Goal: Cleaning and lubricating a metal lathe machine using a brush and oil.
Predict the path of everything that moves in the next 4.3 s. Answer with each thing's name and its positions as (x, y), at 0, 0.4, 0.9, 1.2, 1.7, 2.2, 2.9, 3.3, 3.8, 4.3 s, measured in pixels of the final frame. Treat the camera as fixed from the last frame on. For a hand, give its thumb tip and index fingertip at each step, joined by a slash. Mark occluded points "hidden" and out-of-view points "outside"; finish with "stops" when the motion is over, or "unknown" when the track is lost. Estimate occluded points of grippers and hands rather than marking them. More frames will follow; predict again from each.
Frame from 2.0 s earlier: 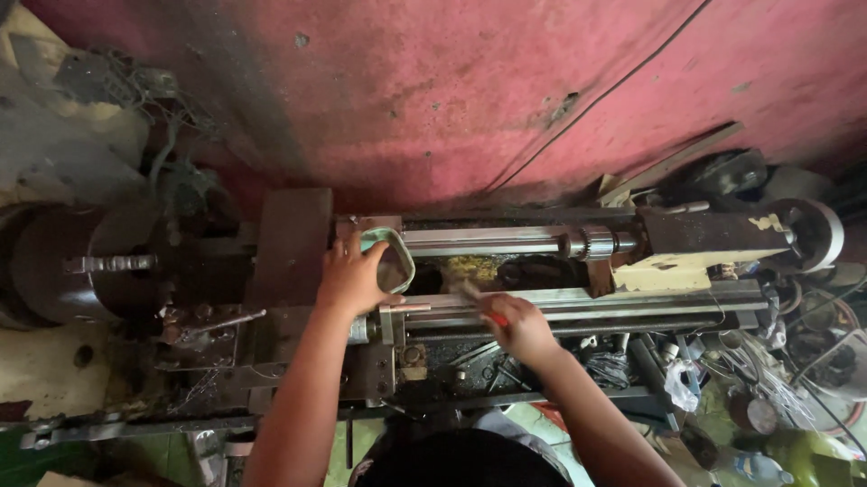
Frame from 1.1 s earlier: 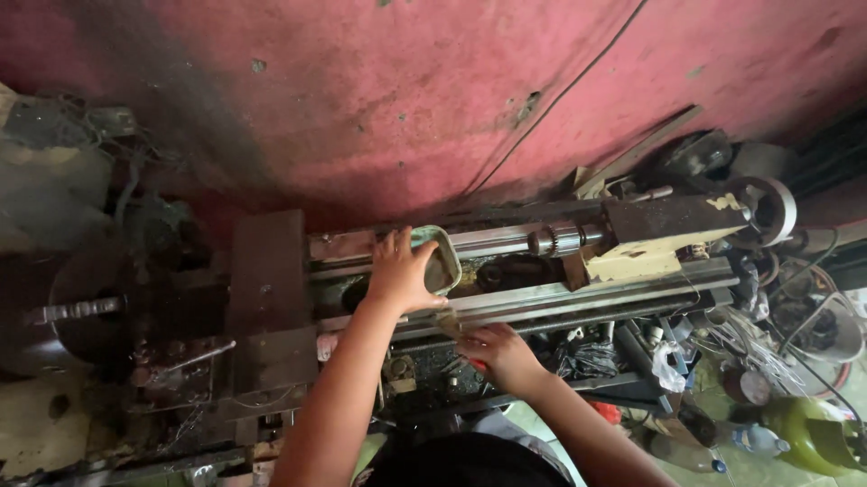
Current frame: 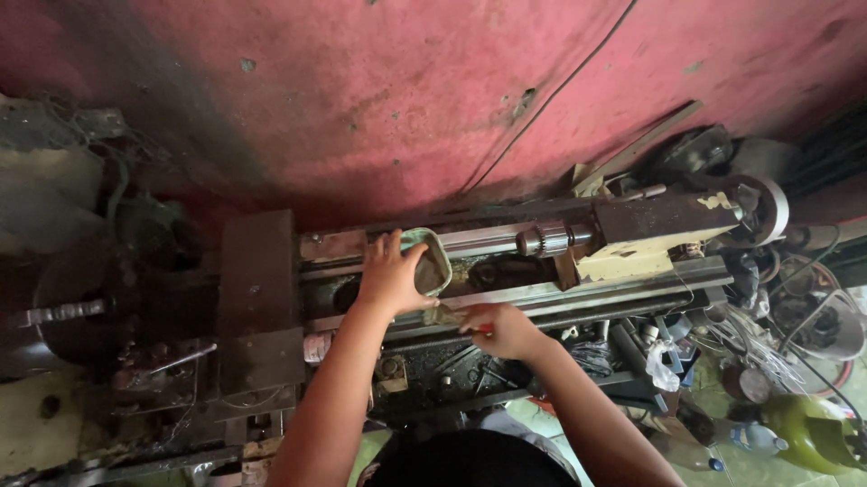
small green plastic oil tub: (425, 264) (421, 265) (447, 270) (439, 278) (438, 285) stops
wooden paintbrush with red tip: (459, 321) (520, 298) (521, 284) (515, 288) (509, 303) (458, 267) (434, 275) (424, 282) (440, 252) (425, 264)
left hand: (429, 302)/(423, 249) (428, 307)/(419, 251) (451, 314)/(448, 248) (442, 318)/(446, 256) (446, 326)/(445, 257) (438, 321)/(416, 246) (437, 317)/(415, 245) (439, 321)/(413, 245) (438, 319)/(413, 247) (441, 321)/(412, 257)
right hand: (475, 338)/(462, 334) (534, 316)/(522, 307) (541, 296)/(531, 285) (537, 297)/(526, 289) (524, 296)/(526, 298) (451, 272)/(455, 265) (426, 282)/(431, 275) (418, 286)/(423, 281) (439, 241)/(442, 244) (413, 270)/(411, 262)

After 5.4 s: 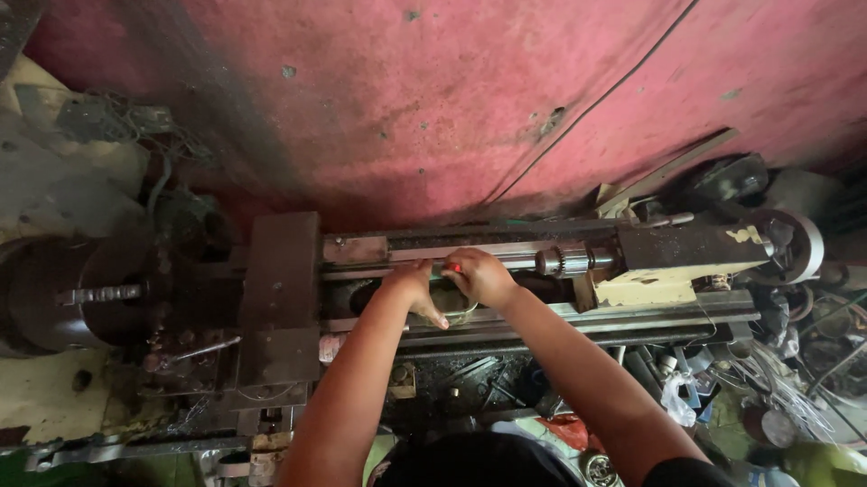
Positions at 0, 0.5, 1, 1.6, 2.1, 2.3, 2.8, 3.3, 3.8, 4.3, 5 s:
wooden paintbrush with red tip: (452, 273) (462, 267) (476, 294) (484, 299) (460, 278) (457, 276) (486, 273) (544, 296) (639, 235) (617, 228) (608, 226)
left hand: (449, 327)/(428, 262) (452, 329)/(432, 257) (459, 336)/(446, 261) (458, 331)/(445, 258) (454, 329)/(445, 260) (457, 329)/(447, 259) (460, 330)/(448, 259) (466, 314)/(442, 249) (517, 305)/(510, 238) (579, 286)/(569, 242) (585, 281)/(560, 259)
right hand: (440, 273)/(445, 268) (457, 266)/(460, 263) (476, 308)/(468, 302) (485, 316)/(483, 312) (457, 284)/(469, 279) (452, 278)/(461, 274) (491, 271)/(487, 265) (563, 302)/(564, 301) (667, 231)/(658, 226) (647, 213)/(636, 213) (632, 211)/(620, 210)

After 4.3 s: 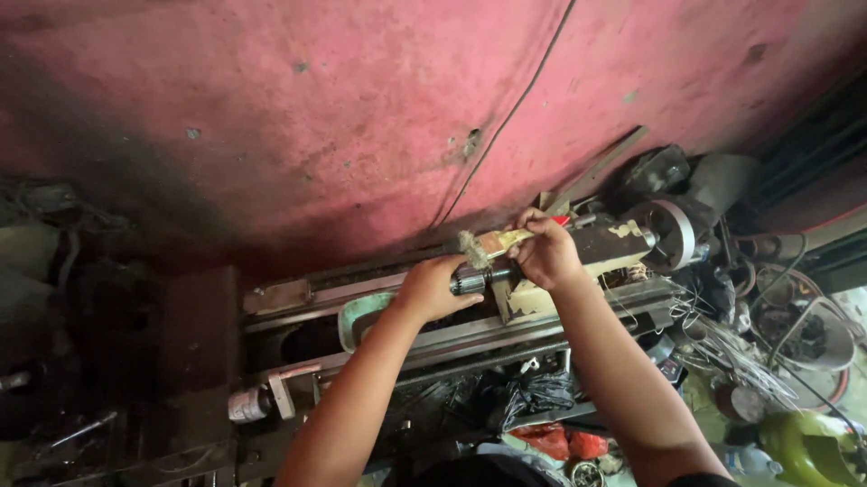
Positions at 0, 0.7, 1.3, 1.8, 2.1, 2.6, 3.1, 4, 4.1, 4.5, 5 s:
wooden paintbrush with red tip: (508, 241) (499, 241) (505, 244) (506, 248) (511, 249) (512, 259) (516, 259) (504, 258) (496, 262) (493, 262) (509, 255)
left hand: (480, 302)/(468, 261) (485, 296)/(465, 277) (483, 307)/(455, 275) (471, 293)/(454, 274) (470, 285)/(460, 268) (481, 296)/(460, 272) stops
right hand: (530, 223)/(522, 224) (517, 224)/(508, 223) (521, 227)/(513, 226) (522, 231)/(514, 231) (527, 235)/(520, 233) (525, 244)/(520, 245) (532, 240)/(531, 248) (507, 244)/(512, 243) (498, 251)/(497, 252) (474, 269)/(473, 253) (489, 258)/(484, 251)

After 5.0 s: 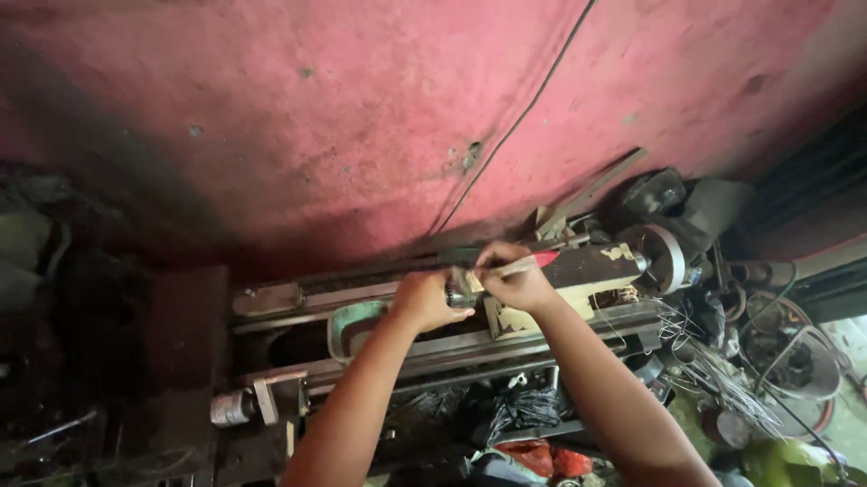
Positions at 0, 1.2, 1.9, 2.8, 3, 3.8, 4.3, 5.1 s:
right hand: (481, 273)/(477, 265) (472, 280)/(469, 271) (483, 286)/(482, 284) (482, 296)/(479, 297) (485, 282)/(477, 282) (477, 280)/(473, 279) (476, 282)/(478, 286) (487, 270)/(485, 273)

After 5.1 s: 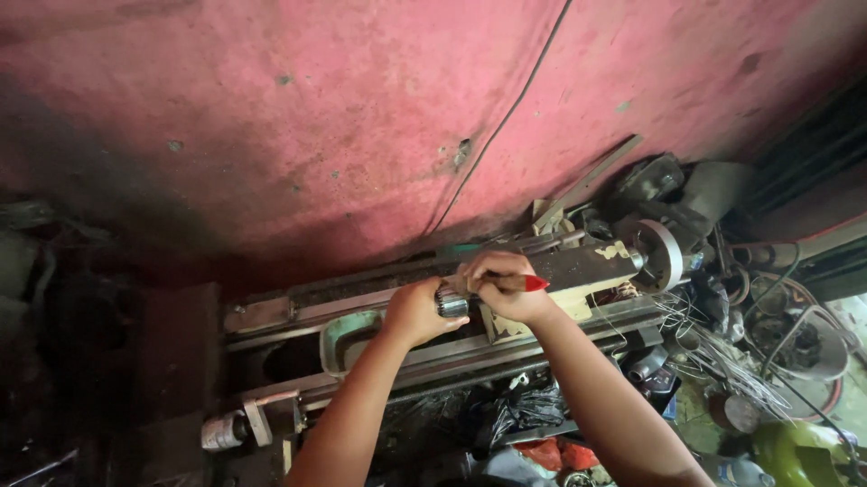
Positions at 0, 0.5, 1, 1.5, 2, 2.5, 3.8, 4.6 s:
wooden paintbrush with red tip: (497, 283) (494, 290) (491, 300) (494, 297) (497, 285) (502, 283) (510, 284) (509, 285)
right hand: (477, 280)/(475, 284) (475, 293)/(476, 302) (473, 309)/(478, 320) (473, 301)/(477, 310) (471, 277)/(470, 284) (479, 286)/(475, 285) (483, 287)/(481, 292) (478, 290)/(479, 293)

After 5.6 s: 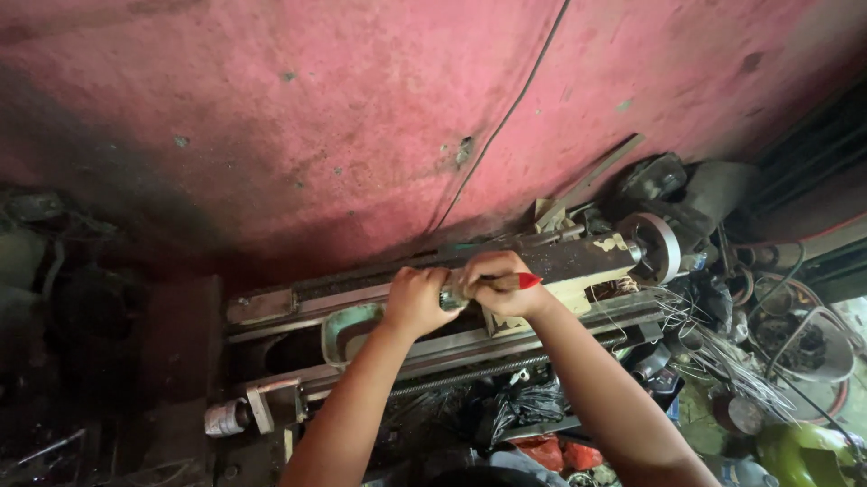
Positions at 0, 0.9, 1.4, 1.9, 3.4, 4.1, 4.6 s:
left hand: (460, 309)/(448, 278) (471, 316)/(452, 294) (464, 311)/(446, 284) (459, 303)/(449, 278) (467, 319)/(446, 299) (468, 310)/(460, 287) (456, 316)/(446, 282)
right hand: (463, 288)/(466, 294) (459, 302)/(454, 294) (475, 310)/(465, 302) (479, 300)/(465, 301) (487, 295)/(472, 300) (475, 293)/(457, 289) (482, 294)/(463, 294)

